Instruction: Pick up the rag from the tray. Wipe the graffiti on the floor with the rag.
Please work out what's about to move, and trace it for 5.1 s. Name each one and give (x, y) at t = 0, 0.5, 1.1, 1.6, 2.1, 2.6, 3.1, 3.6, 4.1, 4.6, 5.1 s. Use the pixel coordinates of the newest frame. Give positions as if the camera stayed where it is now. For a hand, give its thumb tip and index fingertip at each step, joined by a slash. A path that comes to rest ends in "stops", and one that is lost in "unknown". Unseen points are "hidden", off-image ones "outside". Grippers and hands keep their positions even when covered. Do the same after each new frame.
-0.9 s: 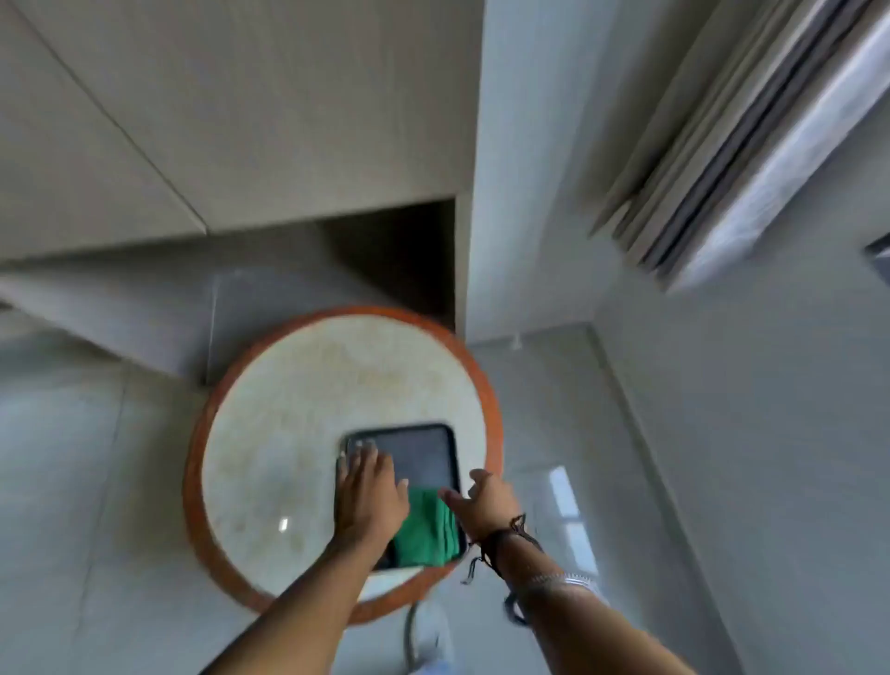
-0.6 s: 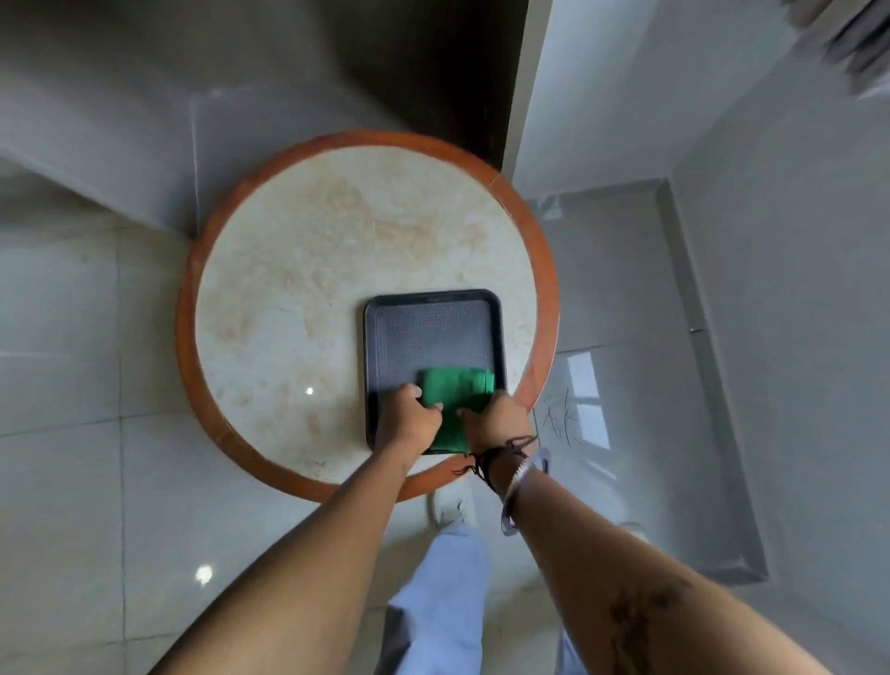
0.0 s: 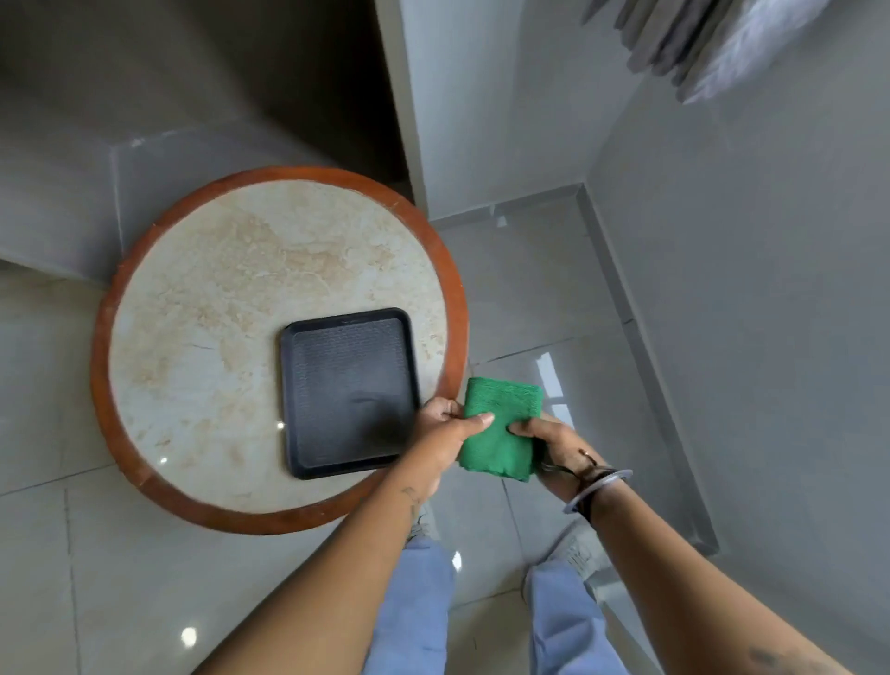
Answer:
folded green rag: (501, 429) (535, 437) (558, 416) (538, 394) (509, 436) (506, 421) (519, 360) (524, 485) (498, 414) (582, 432) (534, 429)
left hand: (498, 418)/(480, 415) (491, 449)/(479, 410) (472, 461)/(468, 402) (474, 458)/(469, 400) (472, 459)/(468, 401) (474, 458)/(470, 400) (474, 457)/(469, 400) (473, 458)/(468, 400) (474, 458)/(469, 401) (497, 460)/(486, 433) (497, 425)/(497, 424)
right hand: (514, 434)/(507, 420) (540, 461)/(538, 439) (536, 437)/(555, 416) (508, 435)/(514, 407) (516, 468)/(503, 440) (509, 460)/(503, 431) (495, 376)/(509, 356) (543, 511)/(526, 489) (499, 445)/(493, 421) (570, 440)/(575, 443) (555, 431)/(531, 413)

